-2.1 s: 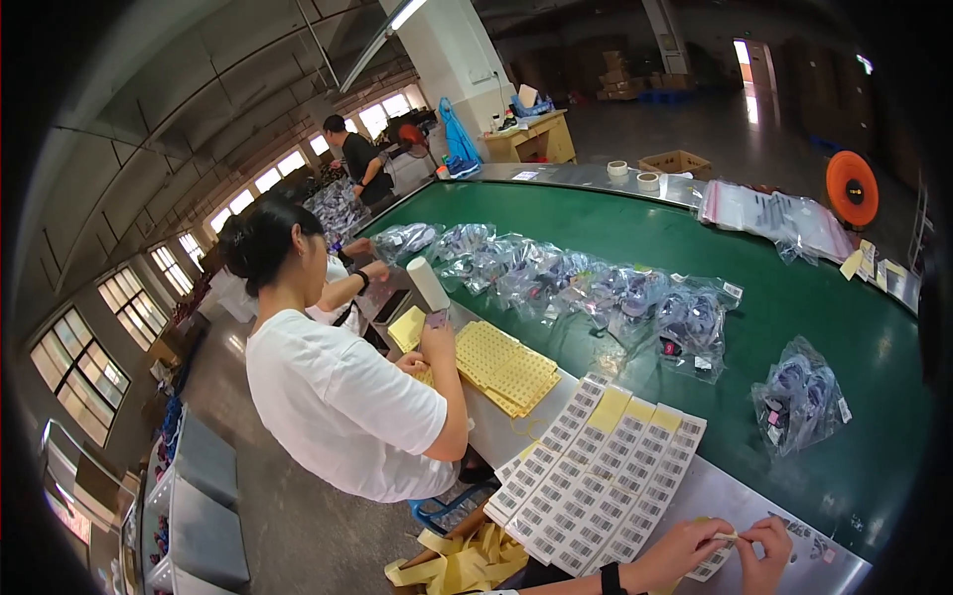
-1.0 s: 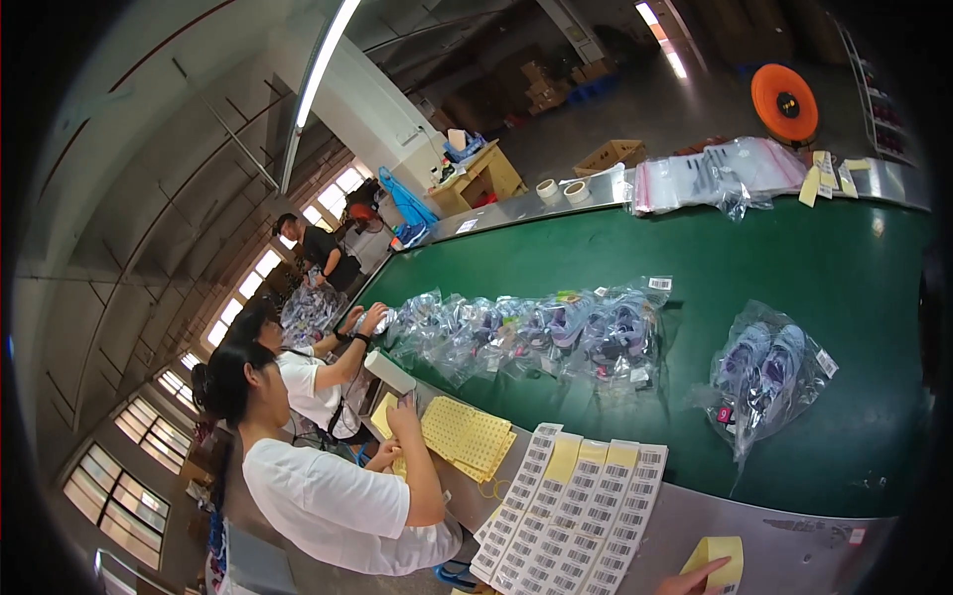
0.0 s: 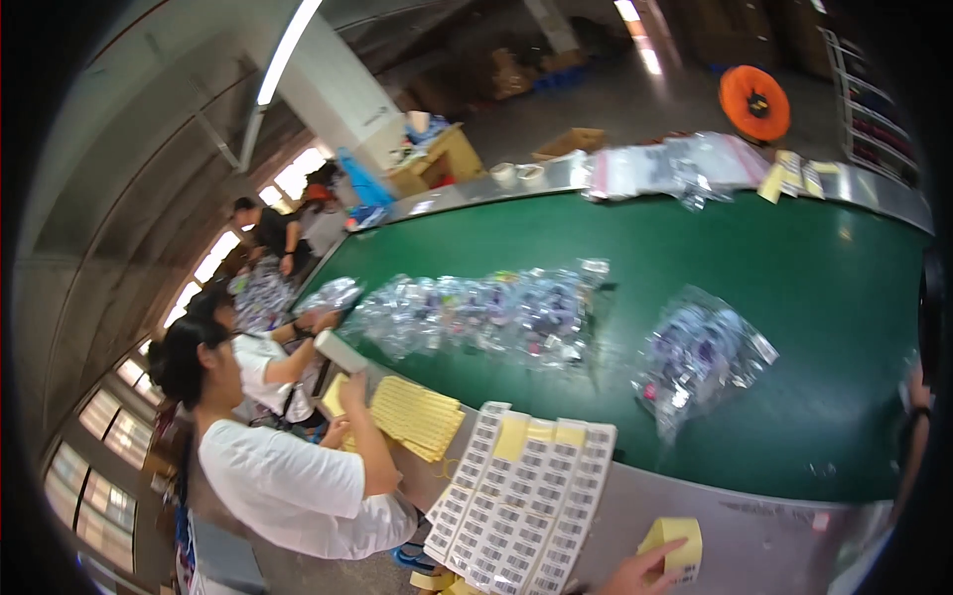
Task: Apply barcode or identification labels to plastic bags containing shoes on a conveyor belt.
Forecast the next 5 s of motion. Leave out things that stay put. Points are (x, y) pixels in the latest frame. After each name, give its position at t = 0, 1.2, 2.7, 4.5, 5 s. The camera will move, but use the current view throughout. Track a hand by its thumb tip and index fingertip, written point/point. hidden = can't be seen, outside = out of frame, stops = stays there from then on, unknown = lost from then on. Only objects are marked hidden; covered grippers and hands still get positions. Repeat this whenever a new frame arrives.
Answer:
bagged pair of blue shoes: hidden (739, 396) (720, 397) (650, 356) (632, 335)
white barcode label: hidden (813, 288) (795, 278) (732, 291) (683, 269)
left hand: (674, 570)/(683, 541) (659, 573)/(667, 543) (667, 578)/(672, 550) (661, 570)/(672, 547) (644, 575)/(656, 548)
right hand: (907, 352)/(925, 317) (803, 323)/(818, 296) (793, 319)/(805, 284) (733, 331)/(727, 334) unknown

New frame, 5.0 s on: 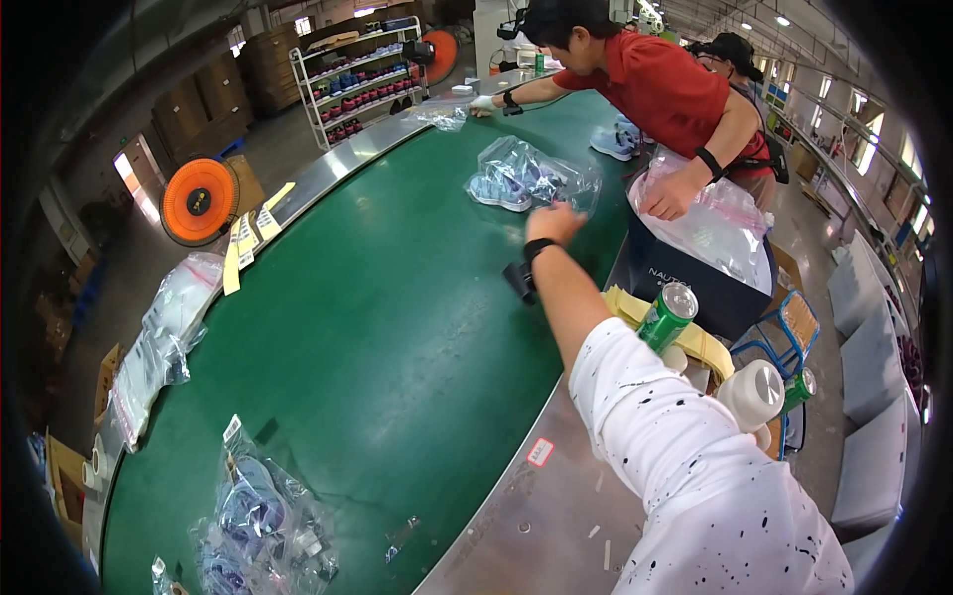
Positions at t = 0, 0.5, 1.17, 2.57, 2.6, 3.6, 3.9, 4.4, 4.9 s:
bagged pair of blue shoes: (527, 177) (488, 196) (272, 522) stops
white barcode label: hidden hidden outside (246, 415) (247, 415) (244, 430) hidden hidden hidden
right hand: (544, 208)/(548, 206) (442, 224)/(445, 225) outside (252, 397)/(257, 383) (253, 395)/(259, 384) (483, 565)/(484, 564) outside outside outside

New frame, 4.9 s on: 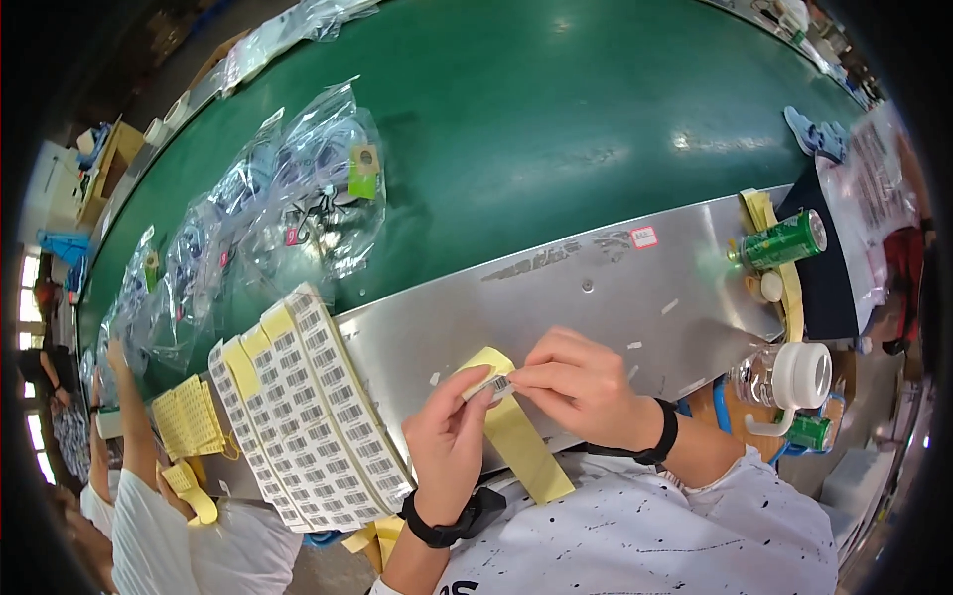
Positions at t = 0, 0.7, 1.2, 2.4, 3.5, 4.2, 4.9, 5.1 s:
yellow label backing strip: (509, 419) (472, 458) hidden hidden hidden hidden hidden hidden
white barcode label: (491, 387) (477, 404) (532, 251) (528, 231) (517, 251) (511, 260) (513, 269) (508, 269)
banded stack of barcode sheets: (305, 416) (305, 416) (305, 416) (305, 416) (323, 401) stops
left hand: (484, 394)/(481, 370) (451, 475)/(464, 469) (397, 544)/(402, 550) (266, 512)/(257, 497) (297, 517)/(302, 514) (283, 503)/(287, 496) (284, 508)/(282, 502) (278, 506)/(271, 498)
right hand: (526, 386)/(524, 378) (509, 391)/(511, 389) (546, 340)/(557, 272) (543, 326)/(552, 251) (542, 328)/(538, 265) (544, 322)/(534, 271) (543, 327)/(529, 278) (544, 328)/(531, 280)

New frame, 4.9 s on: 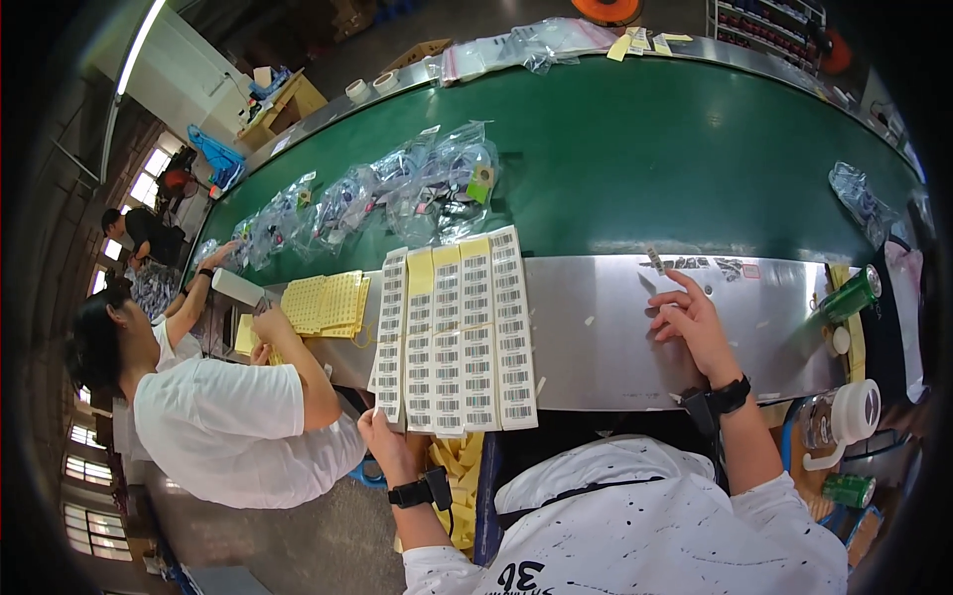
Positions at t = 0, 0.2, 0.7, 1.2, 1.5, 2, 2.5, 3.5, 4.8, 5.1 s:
left hand: (376, 410)/(375, 406) (370, 406)/(365, 400) (375, 399)/(372, 395) (401, 408)/(379, 391) (383, 405)/(367, 392) (390, 396)/(375, 387) (400, 397)/(383, 386) (389, 404)/(393, 397) (373, 415)/(388, 381) (373, 413)/(390, 382)

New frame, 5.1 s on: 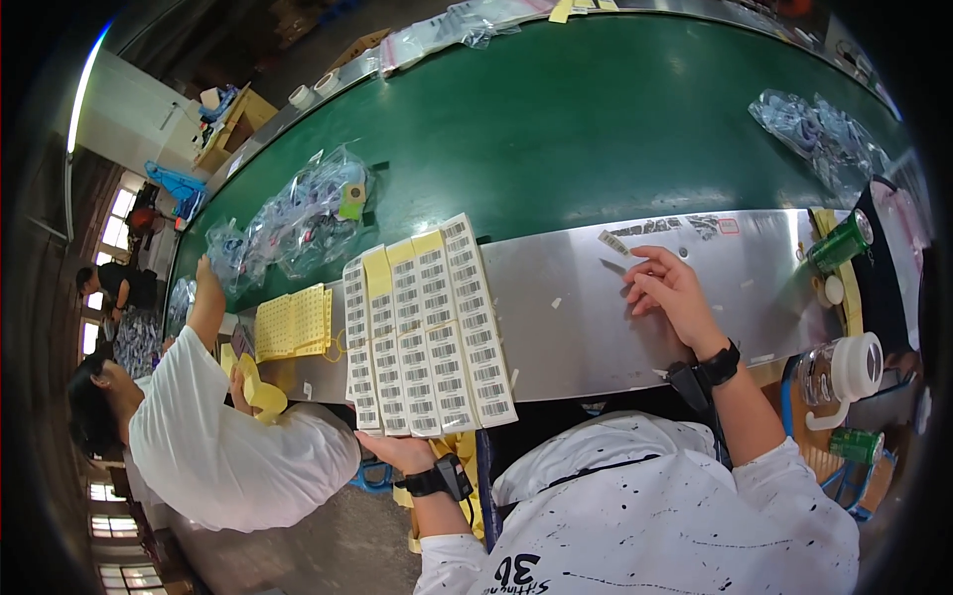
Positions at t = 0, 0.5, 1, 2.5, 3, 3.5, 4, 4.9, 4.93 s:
bagged pair of blue shoes: (794, 131) (794, 131) (794, 131) (778, 124) (775, 130) (687, 149) (683, 156) (598, 151) (598, 151)
white barcode label: (614, 242) (618, 237) (618, 239) (806, 127) (771, 109) (594, 96) (756, 110) (663, 64) (653, 65)
banded stack of barcode sheets: (424, 332) (439, 279) stops
left hand: (353, 425)/(366, 391) (450, 367)/(408, 339) (492, 362)/(457, 326) (587, 352)/(570, 314) (580, 353)/(566, 318) (579, 348)/(567, 312) (598, 250)/(579, 191) (525, 189)/(517, 187) (521, 187)/(511, 183)
right hand: (642, 276)/(633, 255) (643, 274)/(634, 252) (639, 276)/(630, 251) (792, 165)/(801, 138) (776, 150)/(774, 121) (618, 152)/(607, 106) (734, 131)/(748, 111) (648, 90)/(660, 74) (643, 90)/(655, 76)

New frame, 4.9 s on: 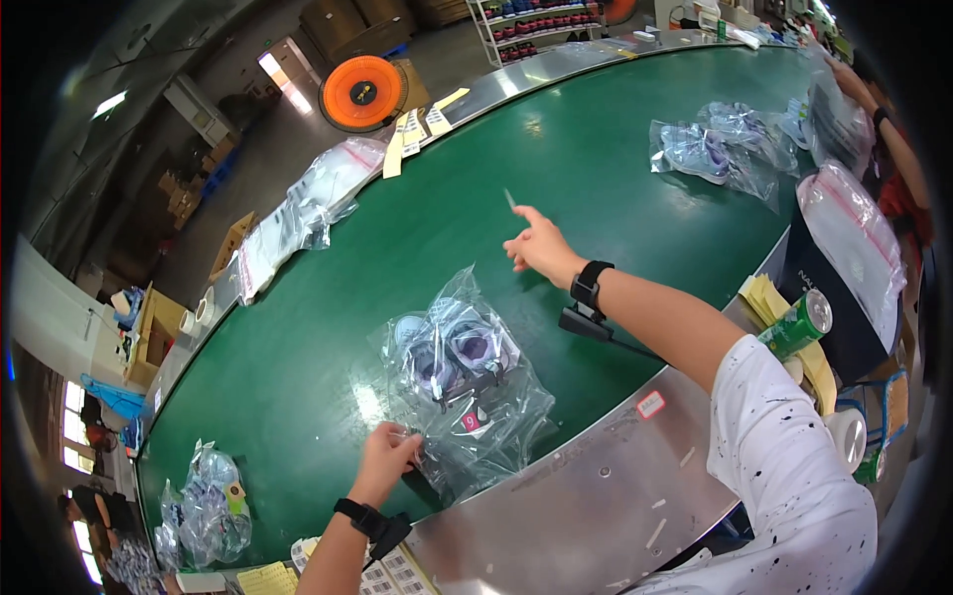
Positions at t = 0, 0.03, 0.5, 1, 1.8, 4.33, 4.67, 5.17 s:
bagged pair of blue shoes: (465, 384) (465, 383) (461, 385) (445, 390) (434, 400) (379, 484) stops
white barcode label: (509, 198) (497, 206) (478, 234) (460, 250) (439, 306) (376, 395) stops
long strip of barcode labels: hidden hidden hidden hidden hidden (489, 583) (601, 562) (570, 580)
left hand: (412, 433)/(404, 429) (407, 432)/(396, 426) (478, 340)/(458, 308) (484, 353)/(471, 326) (479, 370)/(457, 334) outside outside (539, 560)/(535, 545)
right hand: (501, 246)/(510, 209) (495, 251)/(505, 216) (498, 279)/(498, 238) (498, 254)/(498, 236) (487, 278)/(487, 241) outside/(517, 587) (582, 530)/(564, 531) (560, 577)/(556, 568)

